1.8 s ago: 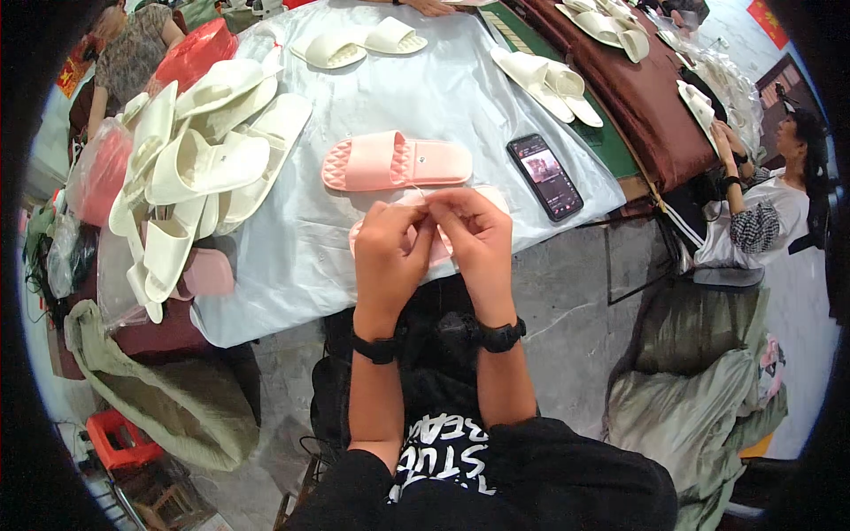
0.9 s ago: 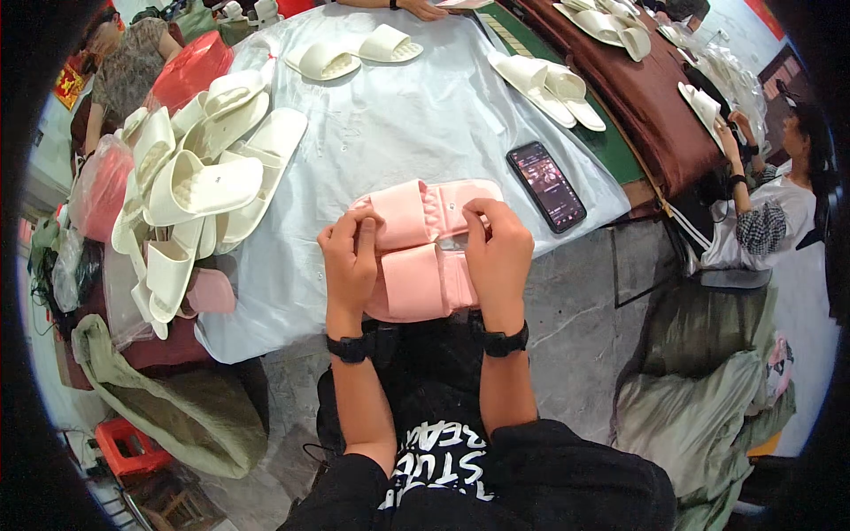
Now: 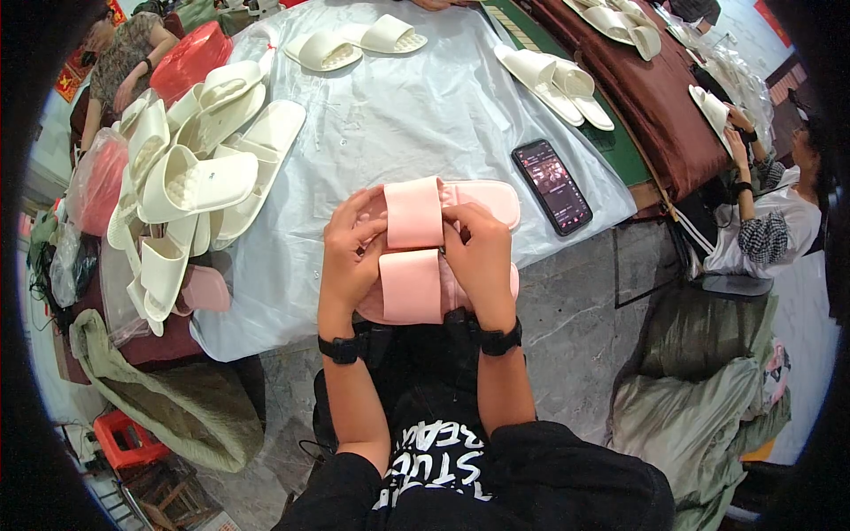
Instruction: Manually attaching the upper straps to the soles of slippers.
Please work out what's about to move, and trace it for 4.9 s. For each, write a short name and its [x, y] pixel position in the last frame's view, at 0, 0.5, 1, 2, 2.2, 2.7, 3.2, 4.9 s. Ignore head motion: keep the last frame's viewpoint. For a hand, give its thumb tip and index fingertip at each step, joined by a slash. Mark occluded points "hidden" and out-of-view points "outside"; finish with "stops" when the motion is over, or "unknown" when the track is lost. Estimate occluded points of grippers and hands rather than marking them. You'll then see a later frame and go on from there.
pink slipper: [433, 211] [434, 211] [433, 211] [438, 210] [431, 210] [432, 210] [427, 174] [427, 174]
pink slipper: [430, 285] [432, 285] [431, 285] [444, 302] [437, 288] [434, 288] [424, 252] [467, 215]
left hand: [389, 234]/[396, 218] [384, 232]/[390, 216] [378, 227]/[381, 217] [444, 308]/[428, 251] [429, 290]/[418, 250] [429, 296]/[417, 248] [397, 264]/[380, 230] [420, 226]/[419, 226]
right hand: [450, 221]/[444, 210] [451, 225]/[443, 214] [445, 230]/[440, 216] [508, 215]/[500, 198] [557, 223]/[539, 184] [491, 243]/[481, 234] [472, 244]/[472, 239] [496, 209]/[490, 192]

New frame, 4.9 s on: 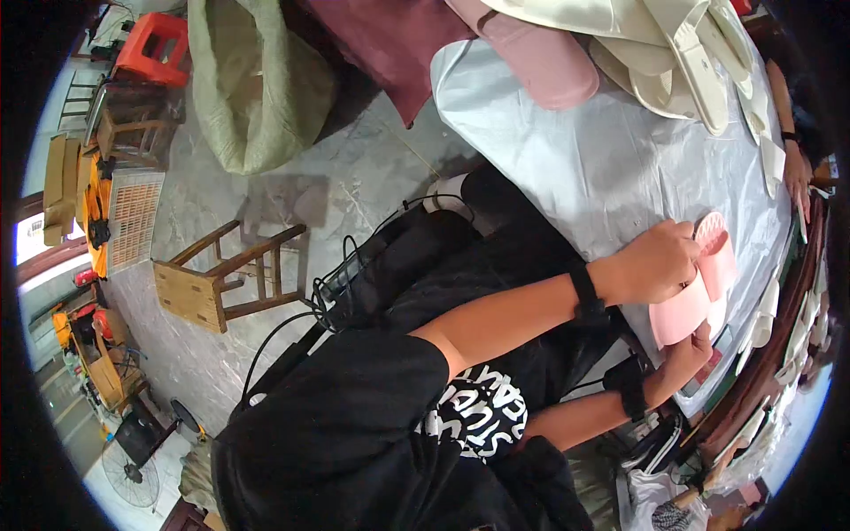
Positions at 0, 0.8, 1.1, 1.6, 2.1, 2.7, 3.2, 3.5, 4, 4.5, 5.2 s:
pink slipper: [683, 308] [668, 295] [673, 293] [675, 309] [681, 313] stops
left hand: [680, 285]/[678, 282] [671, 262]/[677, 262] [686, 247]/[679, 243] [678, 252]/[683, 239] [685, 250]/[712, 240] [677, 271]/[717, 244] [681, 253]/[689, 247] [680, 245]/[686, 238] [683, 258]/[692, 253] [681, 258]/[692, 256] [683, 261]/[690, 261]
right hand: [682, 320]/[690, 306] [676, 301]/[682, 293] [694, 300]/[703, 297] [686, 280]/[692, 276] [687, 281]/[696, 277] [678, 280]/[690, 284] [688, 282]/[695, 282] [687, 282]/[692, 283] stops

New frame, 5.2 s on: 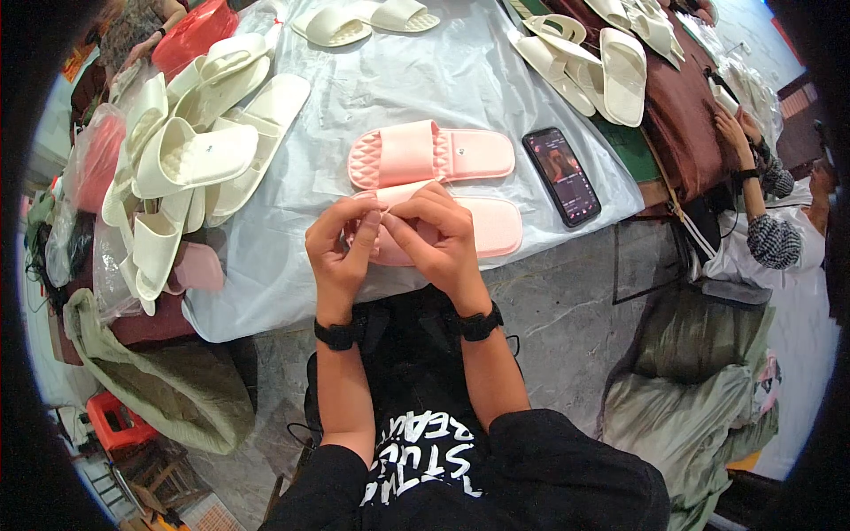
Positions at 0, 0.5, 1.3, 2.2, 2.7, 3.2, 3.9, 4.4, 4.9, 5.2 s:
right hand: [390, 222]/[394, 220] [391, 221]/[392, 214] [393, 219]/[397, 216] [394, 219]/[398, 217] [405, 213]/[405, 215] [404, 213]/[403, 215] [396, 217]/[399, 218] stops

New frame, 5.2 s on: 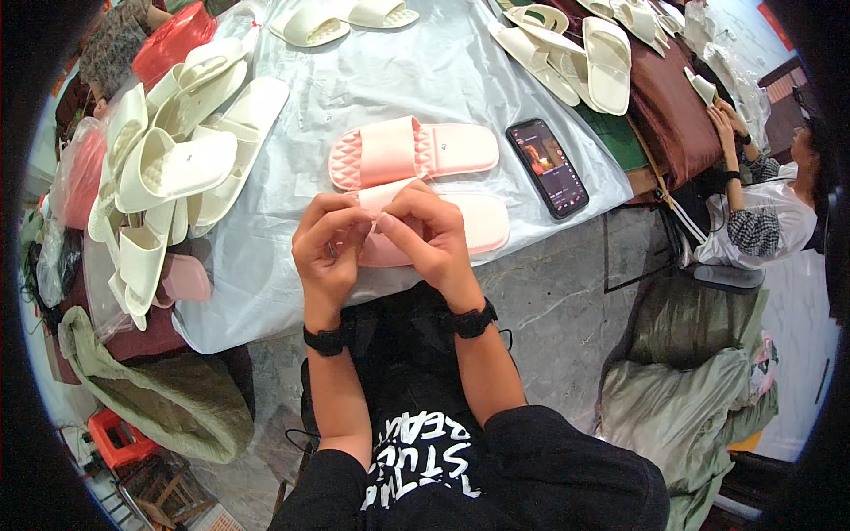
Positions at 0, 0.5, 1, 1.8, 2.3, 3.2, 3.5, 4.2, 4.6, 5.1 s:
left hand: [368, 222]/[367, 213] [370, 220]/[370, 212] [372, 219]/[372, 213] [370, 224]/[368, 215] [371, 223]/[368, 213] [364, 221]/[356, 203] stops

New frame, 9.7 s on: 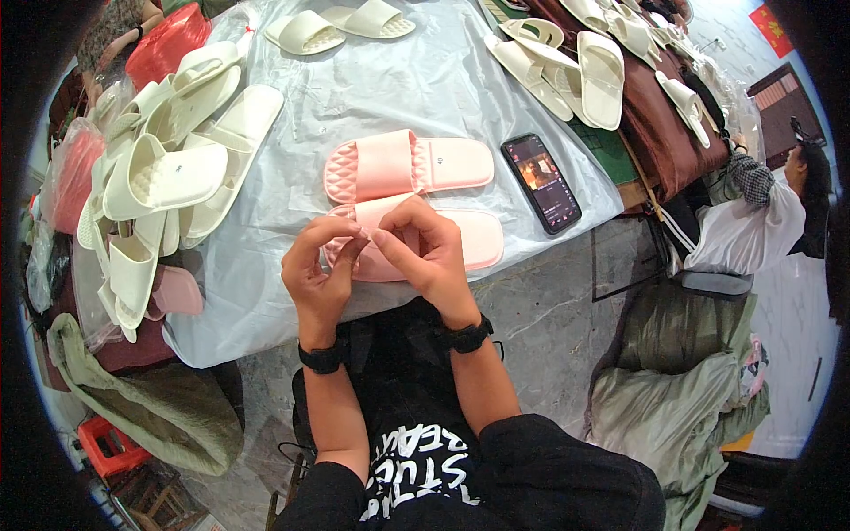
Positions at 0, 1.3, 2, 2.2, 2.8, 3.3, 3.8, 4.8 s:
pink slipper: [409, 165] [409, 165] [407, 164] [405, 164] [397, 169] [296, 141] [95, 115] [112, 125]
pink slipper: [413, 238] [411, 240] [406, 236] [410, 238] [416, 242] [338, 211] [128, 112] [139, 113]
left hand: [361, 241]/[350, 226] [369, 237]/[366, 228] [344, 231]/[343, 189] [346, 235]/[354, 186] [353, 241]/[374, 201] [259, 242]/[264, 202] [96, 132]/[92, 111] [442, 227]/[445, 208]
right hand: [377, 238]/[384, 236] [379, 235]/[386, 234] [511, 194]/[497, 199] [590, 203]/[577, 204] [640, 231]/[631, 223] [516, 185]/[507, 186] [488, 182]/[485, 186] [450, 207]/[452, 203]

